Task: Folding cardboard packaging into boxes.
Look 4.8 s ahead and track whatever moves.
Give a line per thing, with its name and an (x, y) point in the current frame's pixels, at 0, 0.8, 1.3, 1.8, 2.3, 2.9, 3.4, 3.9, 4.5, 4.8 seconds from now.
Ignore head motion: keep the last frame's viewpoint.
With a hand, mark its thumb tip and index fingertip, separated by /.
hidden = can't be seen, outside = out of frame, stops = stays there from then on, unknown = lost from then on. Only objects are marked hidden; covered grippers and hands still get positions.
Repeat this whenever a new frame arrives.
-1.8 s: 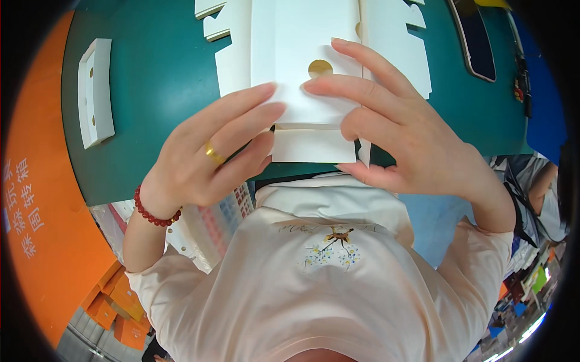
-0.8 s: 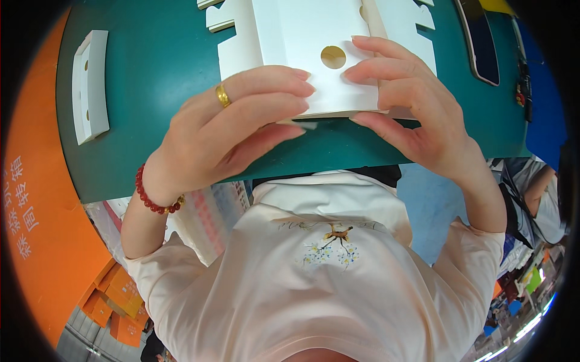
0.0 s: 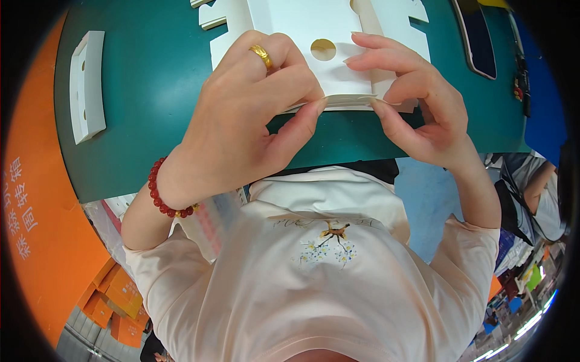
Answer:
white cardboard box tray with round holes: (313, 25) (314, 25) (313, 26) (314, 25) (310, 23) (309, 26) (310, 29) (304, 31) (323, 37) (296, 26)
left hand: (305, 100)/(309, 103) (320, 101)/(334, 91) (318, 102)/(323, 98) (285, 122)/(299, 108) (284, 105)/(293, 103) (281, 103)/(290, 103) (298, 121)/(302, 114) (295, 130)/(310, 107) (224, 100)/(241, 61) (267, 128)/(273, 96)
right hand: (379, 101)/(391, 106) (371, 101)/(382, 101) (361, 106)/(366, 101) (343, 106)/(340, 94) (333, 94)/(332, 91) (339, 93)/(332, 91) (359, 109)/(361, 109) (363, 110)/(353, 103) (402, 83)/(384, 71) (376, 124)/(368, 90)

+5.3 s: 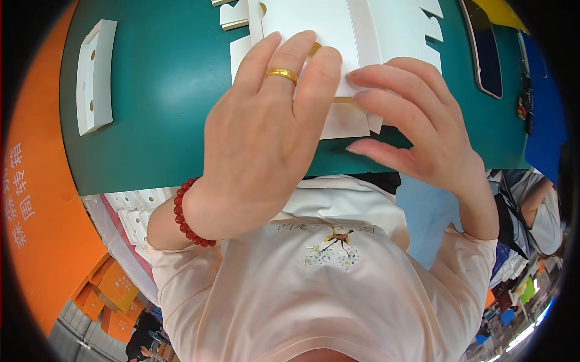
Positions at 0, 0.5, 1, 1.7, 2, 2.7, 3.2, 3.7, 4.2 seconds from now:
left hand: (304, 94)/(326, 54) (270, 128)/(304, 110) (309, 108)/(316, 67) (314, 105)/(333, 97) (317, 101)/(332, 98) (334, 97)/(341, 91) (332, 94)/(339, 88) (336, 93)/(341, 89) (328, 96)/(337, 85)
right hand: (367, 130)/(366, 96) (362, 118)/(373, 100) (372, 124)/(360, 76) (388, 117)/(396, 74) (379, 106)/(377, 96) (389, 95)/(388, 92) (390, 94)/(389, 87) (388, 95)/(386, 87) (370, 97)/(372, 88)

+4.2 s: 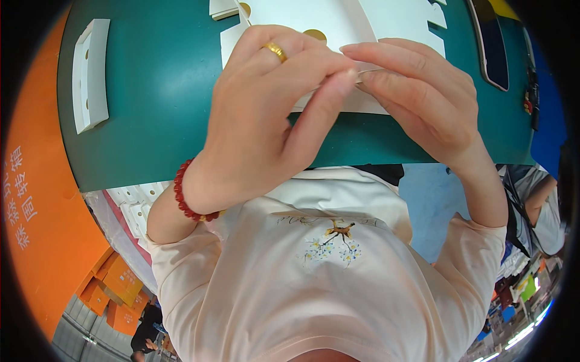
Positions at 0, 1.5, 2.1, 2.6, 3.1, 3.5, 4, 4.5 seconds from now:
white cardboard box tray with round holes: (305, 14) (303, 22) (304, 21) (298, 21) (298, 26) (296, 25) (294, 23) (292, 21)
left hand: (325, 83)/(334, 71) (278, 96)/(287, 94) (293, 97)/(300, 90) (292, 94)/(299, 90) (294, 92)/(294, 89) (298, 90)/(297, 92) (287, 100)/(289, 92) (289, 99)/(305, 80)
right hand: (371, 84)/(373, 73) (339, 104)/(333, 93) (341, 112)/(336, 103) (334, 103)/(327, 93) (342, 115)/(342, 106) (337, 106)/(337, 103) (333, 103)/(335, 98) (364, 95)/(343, 69)

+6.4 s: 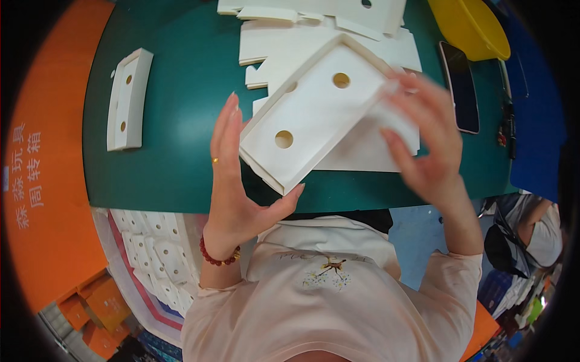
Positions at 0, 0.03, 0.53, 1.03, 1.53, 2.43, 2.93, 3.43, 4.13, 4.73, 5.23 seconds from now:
white cardboard box tray with round holes: (314, 110) (315, 113) (318, 112) (168, 99) (155, 91) (150, 96) stops
white cardboard box blank with round holes: (340, 7) (340, 7) (340, 7) (340, 7) (340, 7) outside outside outside (346, 105) (354, 112) (354, 129)
left hand: (302, 191)/(234, 105) (299, 193)/(229, 103) (322, 175)/(229, 114) (195, 148)/(150, 146) (180, 124)/(145, 123) (344, 34)/(342, 10) (349, 33)/(338, 16) outside (403, 187)/(404, 183) (309, 166)/(324, 151) (310, 157)/(344, 148)
right hand: (386, 126)/(380, 92) (396, 112)/(392, 67) (381, 115)/(387, 66) (386, 115)/(387, 69) (381, 130)/(369, 108) (366, 131)/(362, 114) unknown

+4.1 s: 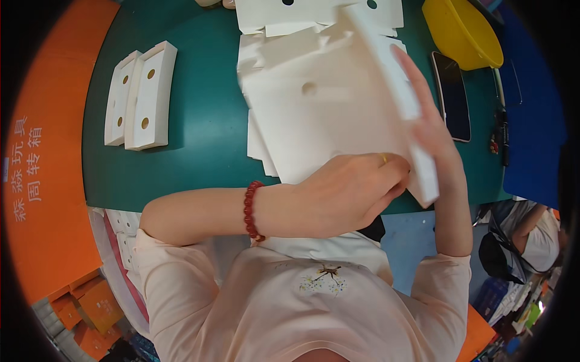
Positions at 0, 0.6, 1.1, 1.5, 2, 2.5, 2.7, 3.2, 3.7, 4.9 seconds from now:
white cardboard box blank with round holes: (340, 109) (349, 114) (348, 130) (344, 130) (340, 133) (341, 136) (341, 132) (341, 137) (341, 140) (349, 132)
left hand: (394, 188)/(396, 184) (303, 169)/(318, 154) (305, 160)/(338, 151) (305, 171)/(320, 163) (299, 173)/(318, 165) (300, 180)/(320, 173) (300, 180)/(316, 173) (301, 175)/(317, 170) (303, 180)/(321, 174) (309, 167)/(335, 152)
right hand: (420, 115)/(388, 52) (359, 137)/(338, 77) (348, 163)/(335, 103) unknown

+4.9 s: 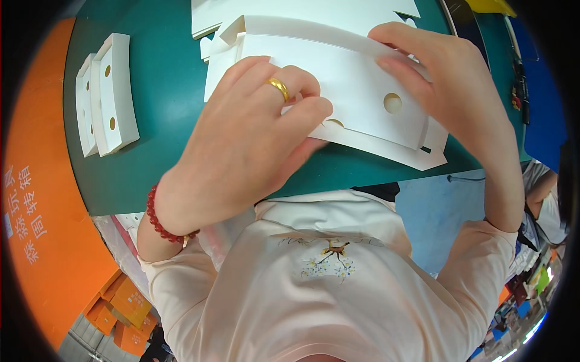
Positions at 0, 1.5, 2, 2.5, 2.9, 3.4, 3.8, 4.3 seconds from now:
white cardboard box blank with round holes: (340, 86) (323, 102) (320, 82) (313, 74) (310, 71) (301, 67) (297, 75) (295, 70)
left hand: (297, 134)/(325, 113) (311, 127)/(302, 50) (298, 86)/(275, 35) (261, 194)/(272, 157) (263, 190)/(242, 179) (251, 194)/(231, 173) (221, 189)/(243, 182) (257, 171)/(282, 130)
right hand: (388, 63)/(374, 37) (387, 123)/(391, 114) (397, 102)/(385, 78) (351, 163)/(346, 138) (341, 183)/(355, 155) (337, 185)/(348, 173) (343, 178)/(346, 179) (336, 158)/(328, 156)

